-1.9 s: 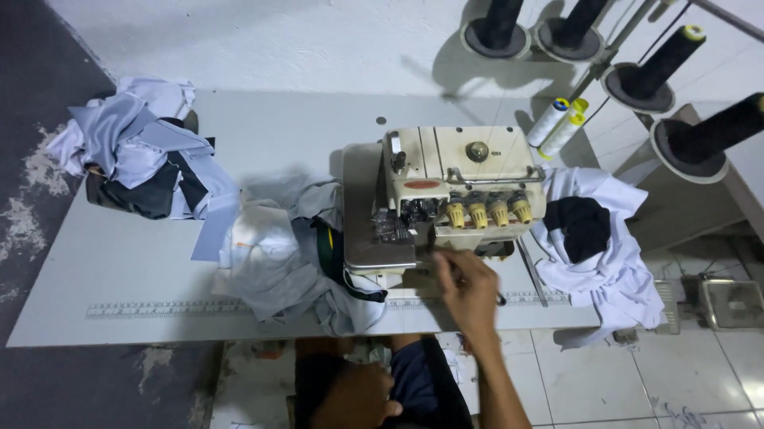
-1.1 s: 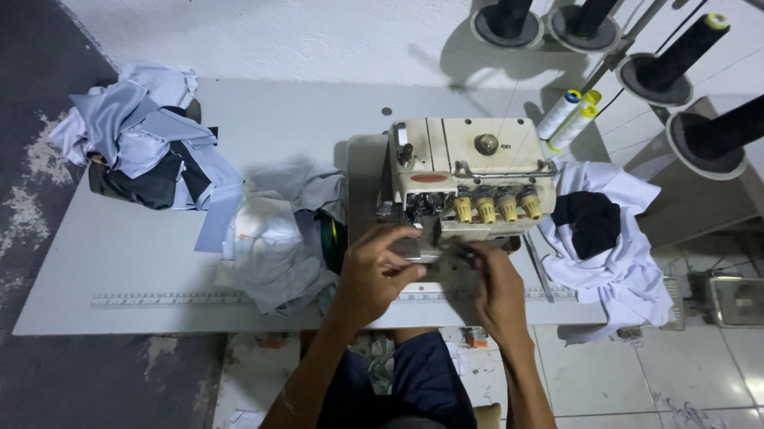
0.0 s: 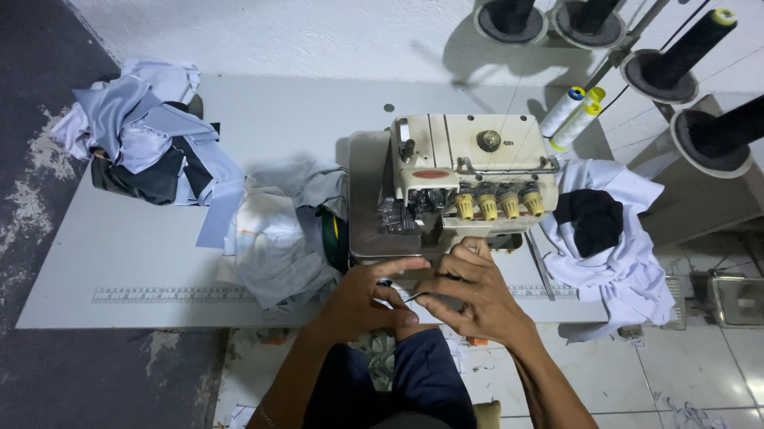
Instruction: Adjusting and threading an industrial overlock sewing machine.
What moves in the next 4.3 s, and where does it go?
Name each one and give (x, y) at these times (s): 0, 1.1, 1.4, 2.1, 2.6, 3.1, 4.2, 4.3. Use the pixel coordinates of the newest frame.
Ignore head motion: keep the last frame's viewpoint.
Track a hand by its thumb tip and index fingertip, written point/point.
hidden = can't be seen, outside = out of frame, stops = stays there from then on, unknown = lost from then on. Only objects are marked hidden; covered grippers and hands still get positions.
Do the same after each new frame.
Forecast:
black thread snips: (421, 294) (499, 270) stops
metal tweezers: (541, 267) (541, 267) (571, 234) (465, 245) (456, 244) (450, 244) (541, 261) (520, 247)
left hand: (420, 320)/(426, 255) (406, 240)/(410, 240) (408, 241)/(413, 241) (420, 245)/(421, 236) (431, 254)/(433, 245) (432, 259)/(428, 242) (429, 258)/(433, 260) (425, 253)/(430, 255)
right hand: (421, 294)/(417, 293) (540, 252)/(544, 243) (551, 269)/(555, 245) (454, 265)/(447, 256) (441, 263)/(434, 255) (443, 261)/(435, 261) (529, 252)/(525, 260) (529, 266)/(525, 246)

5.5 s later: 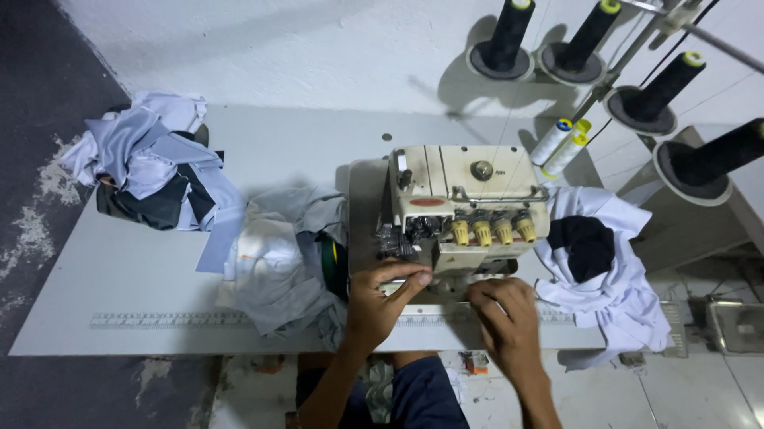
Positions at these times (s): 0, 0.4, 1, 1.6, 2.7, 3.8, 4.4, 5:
black thread snips: (469, 294) (442, 268) (445, 255) (443, 253) (448, 247) (476, 278) (488, 289) (488, 289)
metal tweezers: (525, 294) (525, 294) (525, 294) (525, 294) (525, 294) (525, 294) (507, 281) (442, 275)
left hand: (429, 276)/(431, 270) (431, 275)/(431, 268) (425, 267)/(425, 264) (425, 274)/(426, 265) (425, 277)/(424, 266) (401, 259)/(407, 257) (411, 263)/(420, 263) (423, 264)/(427, 273)
right hand: (475, 301)/(470, 295) (436, 276)/(438, 268) (436, 271)/(434, 267) (429, 279)/(429, 274) (428, 278)/(429, 274) (448, 315)/(440, 296) (517, 301)/(518, 279) (443, 294)/(438, 287)

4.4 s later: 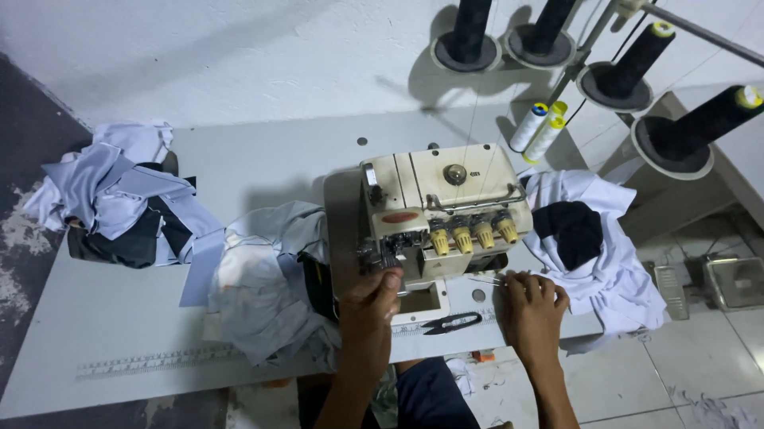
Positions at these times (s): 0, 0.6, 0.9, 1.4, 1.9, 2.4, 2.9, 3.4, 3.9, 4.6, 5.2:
metal tweezers: (497, 280) (424, 292) (424, 290) (424, 285) (414, 290) (411, 295) (414, 299) (402, 276) (392, 292) stops
left hand: (394, 276)/(405, 275) (406, 278)/(412, 286) (407, 276)/(413, 270) (410, 277)/(414, 266) (391, 271)/(366, 240) (384, 271)/(382, 260) (387, 274)/(372, 247) (366, 273)/(370, 254) (379, 264)/(383, 264) (377, 265)/(362, 241) (380, 273)/(388, 283)
right hand: (509, 297)/(509, 274) (429, 306)/(425, 298) (428, 305)/(423, 296) (432, 300)/(426, 297) (437, 298)/(429, 292) (430, 308)/(429, 294) (442, 305)/(433, 297) (438, 297)/(418, 273) (428, 304)/(413, 288) stops

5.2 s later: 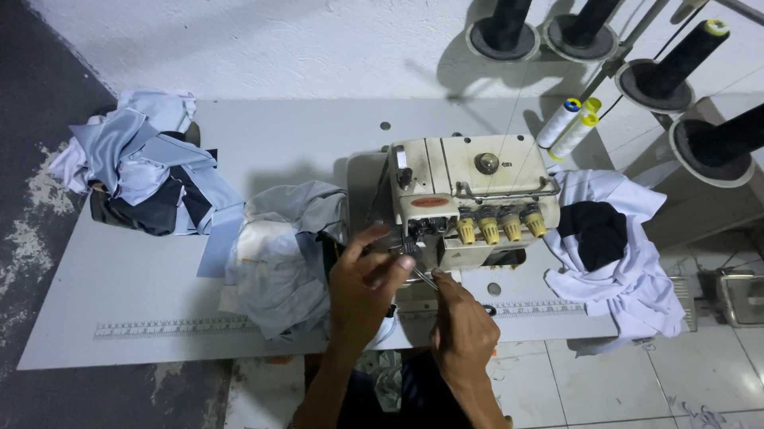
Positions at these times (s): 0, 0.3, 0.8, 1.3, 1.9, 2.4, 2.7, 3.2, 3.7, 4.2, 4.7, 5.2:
black thread snips: (489, 311) (489, 311) (489, 311) (489, 311) (471, 322) (469, 325) (499, 327) (482, 360) (542, 301) (544, 364) (520, 356) (494, 338)
metal tweezers: (426, 279) (432, 281) (454, 287) (512, 282) (545, 308) stops
left hand: (403, 258)/(409, 269) (384, 255)/(383, 245) (420, 273)/(424, 273) (431, 280)/(432, 276) (435, 268)/(432, 255) (425, 259)/(428, 254) (414, 313)/(421, 325) (426, 303)/(422, 294) (442, 272)/(446, 281) (441, 293)/(444, 286) (446, 297)/(450, 292) (438, 288)/(442, 279)
right hand: (452, 296)/(436, 279) (453, 299)/(441, 284) (452, 301)/(453, 289) (502, 302)/(499, 274) (458, 316)/(465, 316) (467, 312)/(467, 305) (498, 298)/(485, 308) (429, 296)/(428, 300) (445, 247)/(444, 250) (473, 295)/(467, 287) (454, 298)/(446, 290) (471, 287)/(465, 289)

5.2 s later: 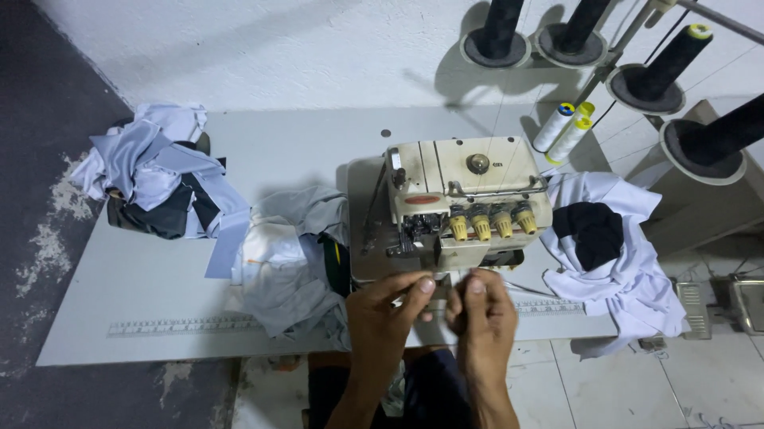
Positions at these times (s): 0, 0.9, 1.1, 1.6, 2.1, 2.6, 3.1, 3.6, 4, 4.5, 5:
black thread snips: (461, 305) (478, 303) stops
metal tweezers: (528, 290) (503, 277) (514, 294) (449, 292) (445, 292) (444, 288) (446, 289) (435, 280) (425, 285) (437, 284) (439, 286)
left hand: (430, 282)/(434, 274) (434, 278)/(440, 271) (442, 282)/(449, 272) (441, 283)/(447, 276) (440, 284)/(444, 277) (440, 284)/(445, 280) (441, 285)/(448, 285) (404, 260)/(395, 233) (414, 262)/(413, 262) (419, 266)/(417, 259) (403, 263)/(415, 266)
right hand: (464, 283)/(459, 286) (516, 296)/(514, 281) (517, 310)/(517, 298) (455, 310)/(448, 302) (452, 307)/(446, 302) (452, 308)/(446, 301) (453, 307)/(444, 303) (461, 299)/(459, 289) (455, 298)/(453, 288) (462, 300)/(463, 288) (473, 300)/(462, 291)

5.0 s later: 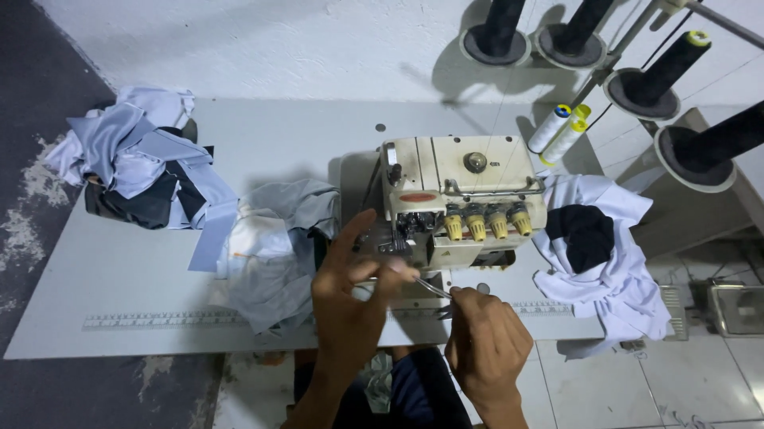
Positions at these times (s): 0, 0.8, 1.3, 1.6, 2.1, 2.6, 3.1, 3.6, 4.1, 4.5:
metal tweezers: (436, 290) (404, 245) stops
left hand: (396, 261)/(408, 264) (367, 239)/(370, 217) (381, 229)/(377, 197) (382, 228)/(372, 190) (380, 227)/(368, 187) (381, 228)/(368, 187) (384, 236)/(369, 188) (384, 228)/(364, 180) (383, 222)/(354, 174) (386, 223)/(353, 172)
right hand: (465, 301)/(455, 291) (416, 283)/(419, 272) (413, 283)/(415, 272) (411, 283)/(414, 270) (409, 279)/(411, 272) stops

